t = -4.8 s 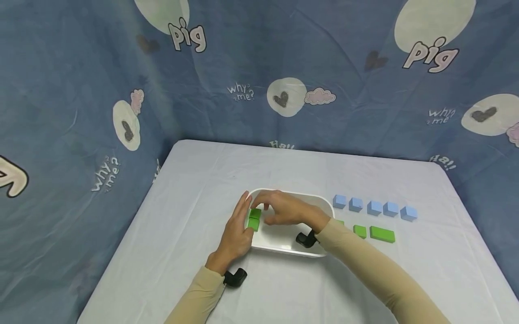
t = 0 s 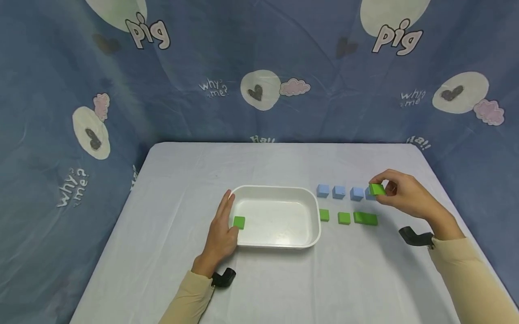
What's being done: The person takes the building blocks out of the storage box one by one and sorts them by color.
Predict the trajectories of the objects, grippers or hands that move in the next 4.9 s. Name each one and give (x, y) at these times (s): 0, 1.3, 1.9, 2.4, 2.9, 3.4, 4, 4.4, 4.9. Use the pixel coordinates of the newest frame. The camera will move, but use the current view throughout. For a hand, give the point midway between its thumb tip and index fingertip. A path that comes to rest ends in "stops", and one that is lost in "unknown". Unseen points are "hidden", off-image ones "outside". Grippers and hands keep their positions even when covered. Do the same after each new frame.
small green square block: (376, 190) (389, 220) stops
right hand: (365, 192) (377, 221) (375, 216) (361, 201) (335, 192) (309, 184) (279, 182) (260, 188) (246, 201)

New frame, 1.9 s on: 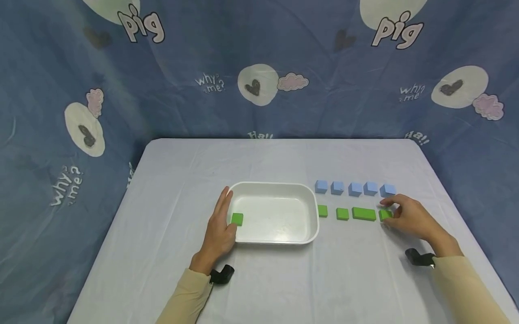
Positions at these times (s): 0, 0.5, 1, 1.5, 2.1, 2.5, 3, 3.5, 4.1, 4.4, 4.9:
right hand: (373, 212) (360, 197) (333, 189) (307, 181) (277, 178) (258, 185) (244, 198) (235, 211) (229, 222) (229, 220) (236, 215)

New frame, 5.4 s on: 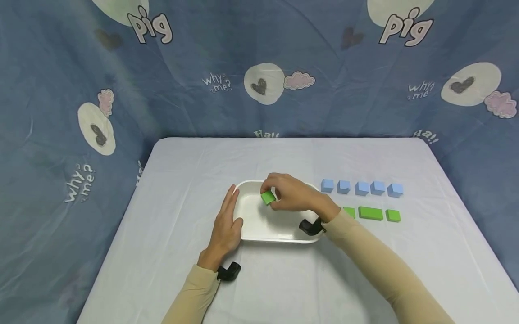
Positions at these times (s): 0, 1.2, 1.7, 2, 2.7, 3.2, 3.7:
small green square block: (268, 197) (356, 185) (386, 189) (402, 194) (416, 210) (411, 217) (410, 217)
right hand: (260, 199) (345, 187) (376, 191) (391, 195) (404, 210) (400, 218) (399, 218)

